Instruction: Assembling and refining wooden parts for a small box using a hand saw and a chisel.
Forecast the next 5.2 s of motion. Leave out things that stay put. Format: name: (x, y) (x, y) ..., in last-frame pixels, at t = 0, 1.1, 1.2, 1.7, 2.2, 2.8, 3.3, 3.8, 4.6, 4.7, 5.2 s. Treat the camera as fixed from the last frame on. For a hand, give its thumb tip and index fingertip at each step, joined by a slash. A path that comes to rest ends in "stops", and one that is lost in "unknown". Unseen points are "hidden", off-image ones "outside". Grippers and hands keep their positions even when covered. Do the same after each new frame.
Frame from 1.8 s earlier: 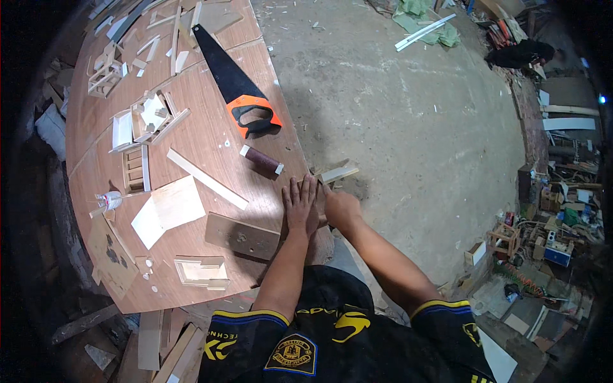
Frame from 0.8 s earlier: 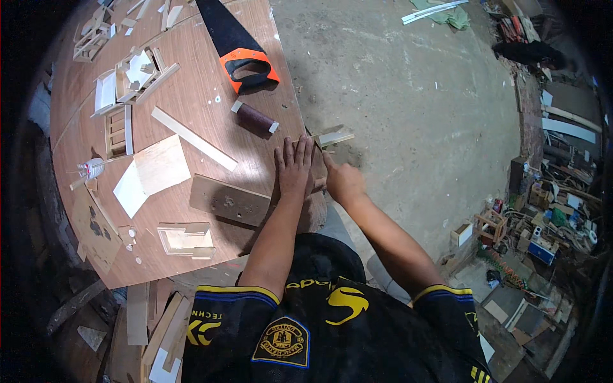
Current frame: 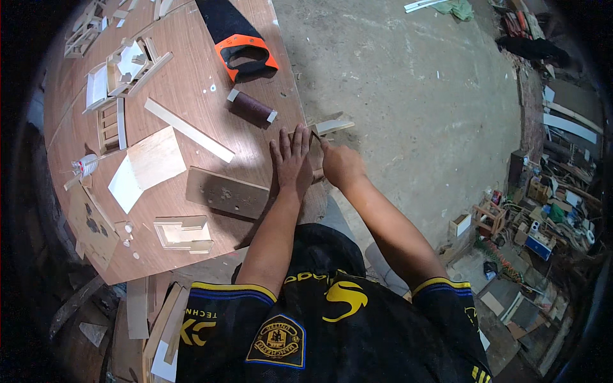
left hand: (320, 167)/(304, 129) (310, 161)/(306, 129) (312, 160)/(307, 128) (315, 162)/(302, 128) (306, 150)/(303, 121) (314, 156)/(307, 125) (324, 162)/(308, 124) unknown
right hand: (331, 156)/(326, 145) (329, 152)/(324, 147) (332, 151)/(327, 147) (330, 157)/(321, 143) (332, 156)/(323, 139) (326, 148)/(325, 147) (329, 144)/(327, 146) stops

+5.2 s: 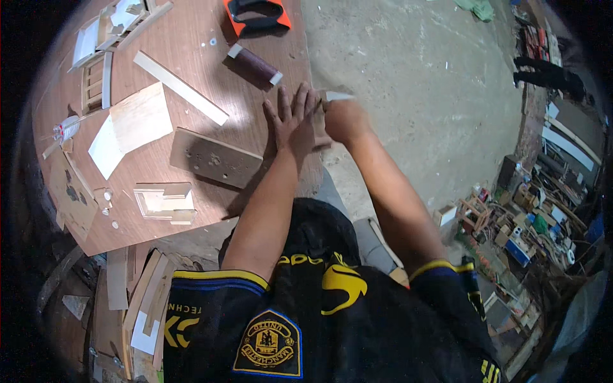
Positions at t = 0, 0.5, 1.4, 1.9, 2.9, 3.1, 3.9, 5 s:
dark-handled chisel: (324, 105) (330, 110) (320, 102) (320, 103) (320, 105) (323, 104) (321, 101) (322, 88)
small flat wooden panel: (321, 124) (321, 126) (310, 133) (309, 108) (310, 127) (316, 127) (318, 129) (319, 112)
right hand: (337, 116)/(334, 115) (341, 124)/(336, 120) (327, 119)/(327, 121) (318, 121)/(317, 125) (330, 123)/(327, 122) (335, 124)/(330, 115) (331, 116)/(330, 118) (335, 96)/(330, 95)

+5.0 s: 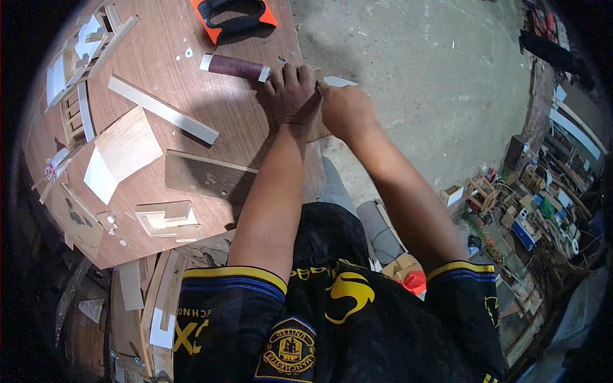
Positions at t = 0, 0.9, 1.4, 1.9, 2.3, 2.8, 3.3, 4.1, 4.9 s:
dark-handled chisel: (319, 92) (321, 87) (327, 92) (324, 88) (320, 87) (324, 89) (325, 93) (321, 105) (304, 92)
small flat wooden panel: (318, 117) (321, 114) (323, 114) (324, 113) (320, 115) (323, 113) (324, 114) (311, 118) (305, 112)
left hand: (309, 79)/(301, 74) (311, 83)/(303, 74) (310, 80)/(302, 74) (309, 79)/(301, 72) (310, 80)/(303, 75) (312, 81)/(304, 75) (310, 80)/(303, 72) (296, 75)/(294, 68) (289, 74)/(292, 67)
right hand: (334, 101)/(329, 98) (342, 102)/(332, 98) (347, 104)/(338, 101) (337, 101)/(329, 98) (337, 97)/(332, 98) (339, 99)/(331, 97) (338, 106)/(328, 100) (385, 136)/(382, 127) (371, 197)/(367, 190)

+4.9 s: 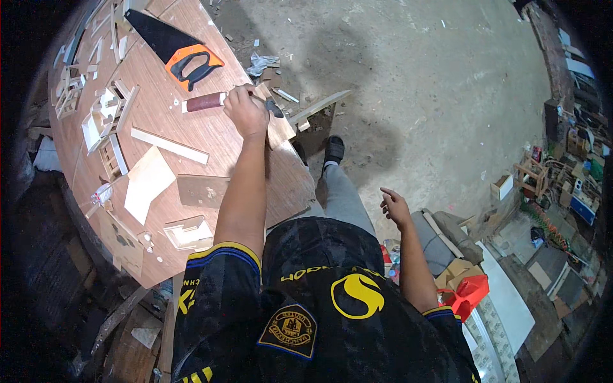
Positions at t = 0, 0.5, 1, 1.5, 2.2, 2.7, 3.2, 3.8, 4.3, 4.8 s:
dark-handled chisel: (270, 106) (269, 105) (272, 113) (277, 110) (281, 113) (276, 114) (275, 115) (272, 108) (268, 104) (264, 100)
small flat wooden panel: (277, 123) (276, 120) (279, 132) (279, 131) (279, 128) (277, 129) (276, 127) (276, 126) (270, 100) (278, 123)
right hand: (384, 195)/(380, 190) (399, 211)/(397, 207) (389, 200)/(387, 195) (382, 195)/(381, 190) (346, 121)/(343, 116) (378, 130)/(374, 130) (364, 108)/(359, 106) (279, 113)/(284, 100) (271, 113)/(277, 116) (277, 112)/(282, 115)

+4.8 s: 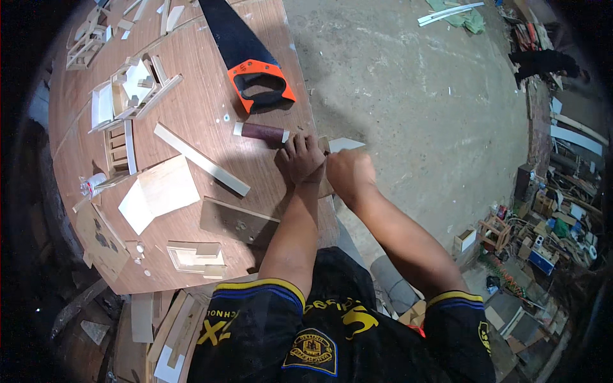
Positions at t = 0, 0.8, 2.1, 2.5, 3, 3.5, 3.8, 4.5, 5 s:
right hand: (338, 170)/(338, 173) (339, 172)/(339, 173) (348, 182)/(336, 160) (343, 178)/(335, 162) (345, 178)/(334, 159) (355, 187)/(344, 166) (352, 186)/(341, 168) (354, 180)/(342, 163) (346, 171)/(337, 162)

